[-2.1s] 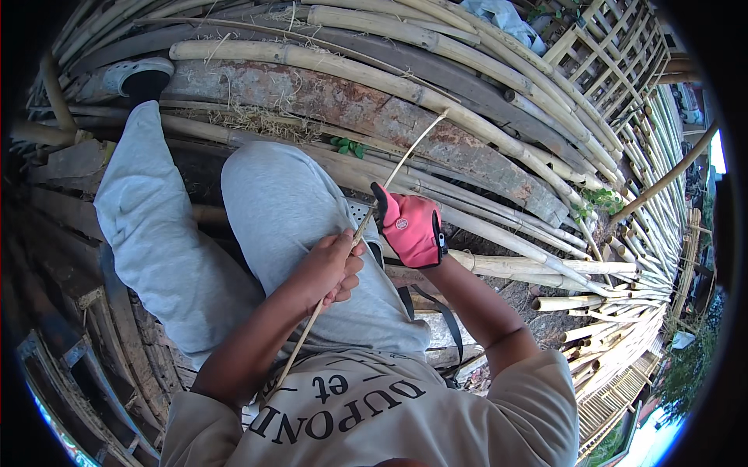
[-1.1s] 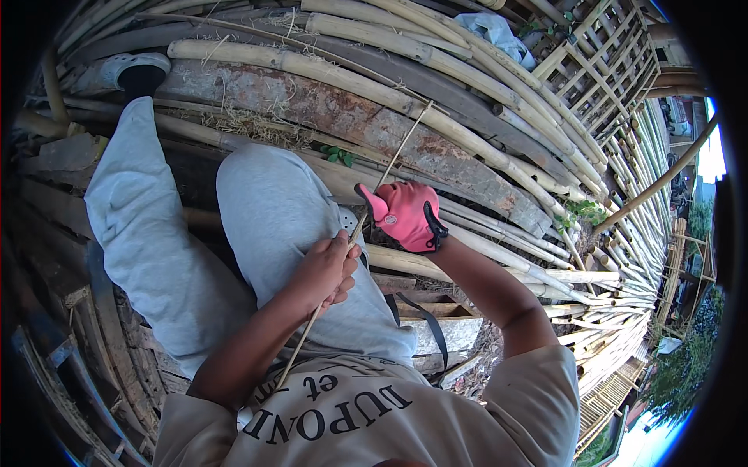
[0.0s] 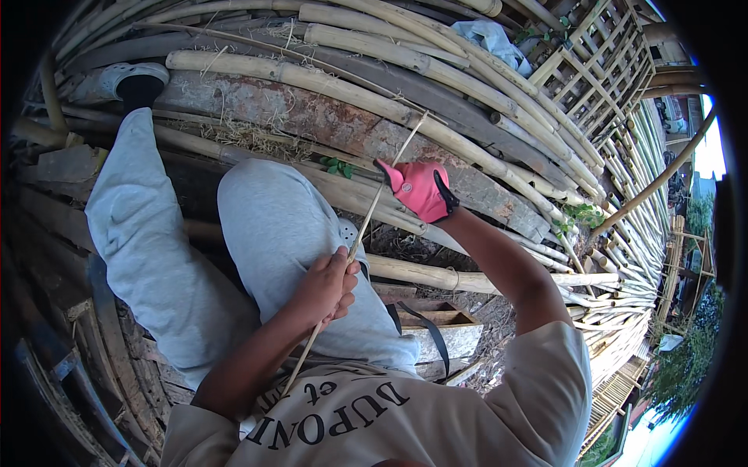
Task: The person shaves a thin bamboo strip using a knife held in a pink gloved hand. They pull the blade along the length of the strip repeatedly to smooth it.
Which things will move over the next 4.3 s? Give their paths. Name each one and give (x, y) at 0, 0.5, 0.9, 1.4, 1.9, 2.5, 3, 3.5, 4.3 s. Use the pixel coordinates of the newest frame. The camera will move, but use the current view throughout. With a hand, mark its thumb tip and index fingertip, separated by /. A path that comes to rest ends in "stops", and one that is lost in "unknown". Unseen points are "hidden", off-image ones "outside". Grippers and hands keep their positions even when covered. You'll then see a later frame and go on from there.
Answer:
thin bamboo strip: (354, 250) (367, 252) (349, 261) (327, 269) (337, 265) (331, 270) (323, 272) (325, 268) (322, 264)
small knife with pink handle: (381, 179) (438, 121) (403, 150) (374, 150) (390, 158) (348, 221) (359, 194) (360, 180) (337, 193)
left hand: (352, 246)/(357, 272) (356, 248)/(363, 274) (336, 261)/(342, 289) (323, 260)/(333, 286) (326, 259)/(335, 283) (323, 259)/(331, 284) (316, 259)/(329, 285) stops
right hand: (401, 159)/(409, 166) (443, 122)/(445, 113) (412, 151)/(407, 157) (384, 154)/(382, 155) (392, 175)/(382, 151) (363, 212)/(352, 185) (368, 220)/(361, 203) (368, 192)/(370, 217) (361, 206)/(364, 223)

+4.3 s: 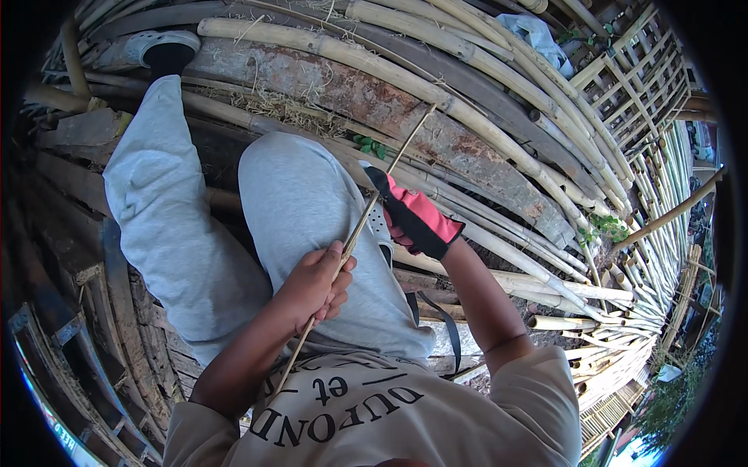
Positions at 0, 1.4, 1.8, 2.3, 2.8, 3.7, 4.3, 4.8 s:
thin bamboo strip: (349, 245) (352, 253) (352, 251) (355, 248) (359, 249) (360, 252) (362, 254) (367, 252)
small knife with pink handle: (370, 172) (387, 166) (384, 169) (366, 212) (389, 171) (366, 218) (367, 223) (375, 211)
left hand: (343, 239)/(351, 270) (342, 240)/(355, 269) (342, 238)/(355, 269) (342, 238)/(355, 268) (348, 237)/(360, 266) (349, 239)/(362, 268) (350, 239)/(365, 266) (355, 235)/(366, 262)
right hand: (394, 188)/(396, 206) (391, 210)/(373, 182) (389, 214)/(371, 186) (387, 211)/(368, 184) (384, 221)/(367, 200) (383, 215)/(380, 213) (386, 209)/(387, 248) (386, 216)/(380, 245)

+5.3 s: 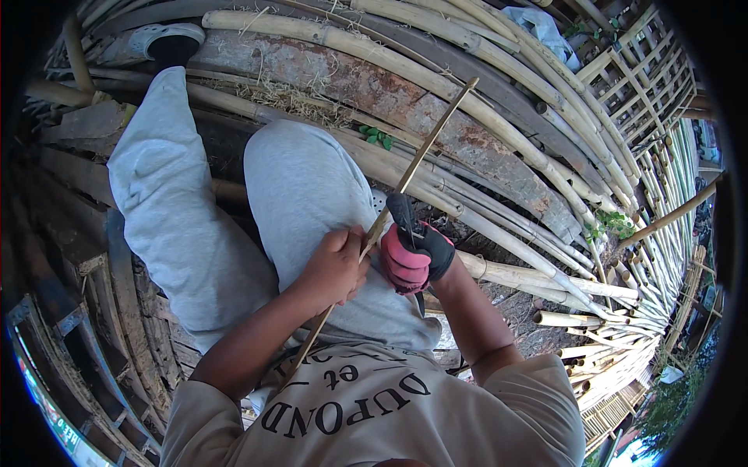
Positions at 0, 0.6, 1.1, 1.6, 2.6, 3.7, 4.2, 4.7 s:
thin bamboo strip: (370, 238) (325, 224) (276, 219) (273, 219) (327, 249) (322, 241) stops
small knife with pink handle: (388, 212) (509, 129) (402, 157) (401, 139) (412, 112) (371, 111) (364, 117) (354, 129)
left hand: (359, 220)/(369, 249) (313, 213)/(330, 239) (268, 201)/(287, 223) (273, 205)/(288, 225) (323, 245)/(333, 277) (315, 231)/(322, 269) stops
right hand: (400, 228)/(403, 248) (502, 129)/(484, 134) (398, 134)/(382, 143) (397, 146)/(382, 151) (418, 122)/(406, 142) (385, 121)/(394, 141) (382, 127)/(394, 151) (373, 132)/(388, 156)

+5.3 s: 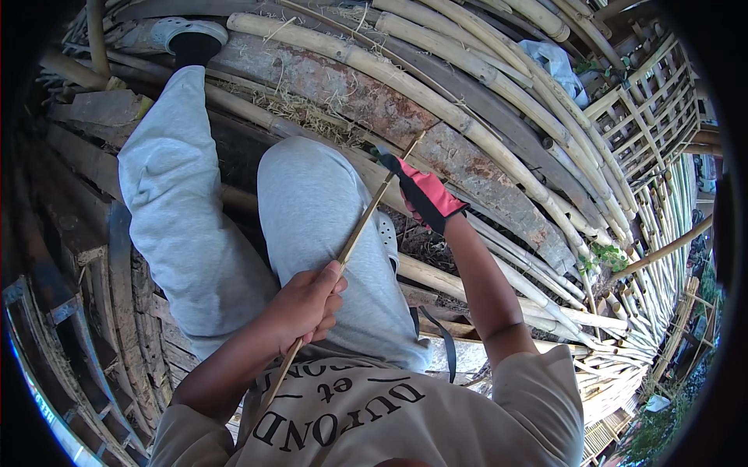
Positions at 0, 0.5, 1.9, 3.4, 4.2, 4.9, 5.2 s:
thin bamboo strip: (342, 259) (340, 261) (338, 265) (256, 253) (331, 270) (345, 262) (334, 259)
small knife with pink handle: (385, 156) (372, 168) (351, 228) (396, 157) (360, 197) (381, 190) (361, 206)
left hand: (333, 260)/(333, 293) (339, 260)/(338, 293) (335, 258)/(340, 293) (253, 248)/(268, 261) (328, 260)/(338, 290) (345, 257)/(345, 291) (332, 254)/(337, 287)
right hand: (382, 175)/(374, 182) (389, 181)/(385, 186) (368, 234)/(346, 204) (398, 152)/(379, 152) (381, 190)/(380, 170) (390, 183)/(397, 184) (375, 196)/(372, 173)

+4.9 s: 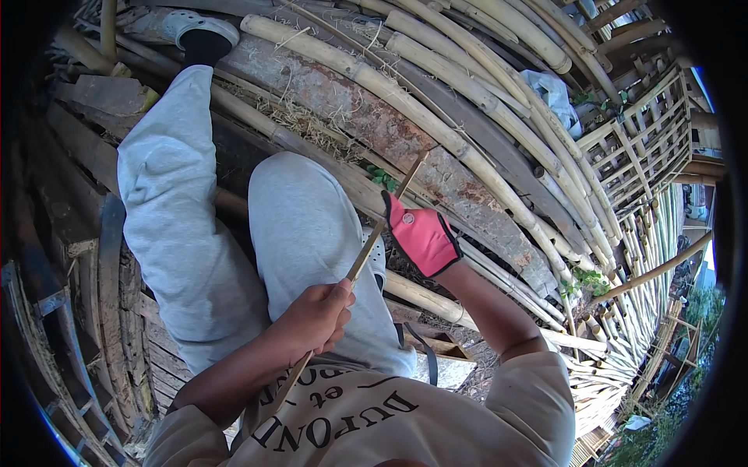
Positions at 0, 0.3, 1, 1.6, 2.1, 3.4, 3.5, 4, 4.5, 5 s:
thin bamboo strip: (349, 278) (338, 275) (372, 272) (368, 272) (368, 268) (378, 271) stops
small knife with pink handle: (385, 208) (364, 223) (441, 177) (438, 148) (419, 156) (408, 181) (413, 178) (410, 183) (419, 192) (418, 185)
left hand: (350, 273)/(347, 306) (337, 270)/(339, 302) (382, 254)/(389, 281) (394, 223)/(396, 246) (394, 221)/(395, 246) (403, 228)/(398, 250) (403, 229)/(397, 251) (393, 230)/(400, 250) (404, 235)/(402, 253) (400, 230)/(400, 249)
right hand: (395, 203)/(400, 204) (379, 214)/(378, 191) (443, 202)/(443, 173) (447, 148)/(448, 173) (436, 162)/(443, 191) (429, 181)/(428, 204) (431, 179)/(427, 200) (426, 203)/(418, 191) (424, 217)/(414, 198) (418, 222)/(409, 197)

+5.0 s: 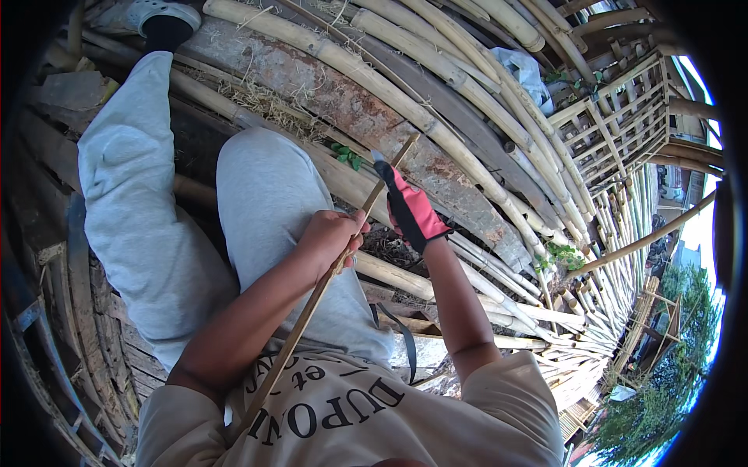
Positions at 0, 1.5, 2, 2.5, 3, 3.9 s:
small knife with pink handle: (380, 161) (374, 168) (348, 184) (365, 171) (341, 191) (378, 180)
right hand: (381, 198)/(371, 174) (376, 198)/(369, 178) (368, 204)/(364, 194) (377, 204)/(368, 194) (372, 195)/(369, 201) (380, 202)/(365, 187)

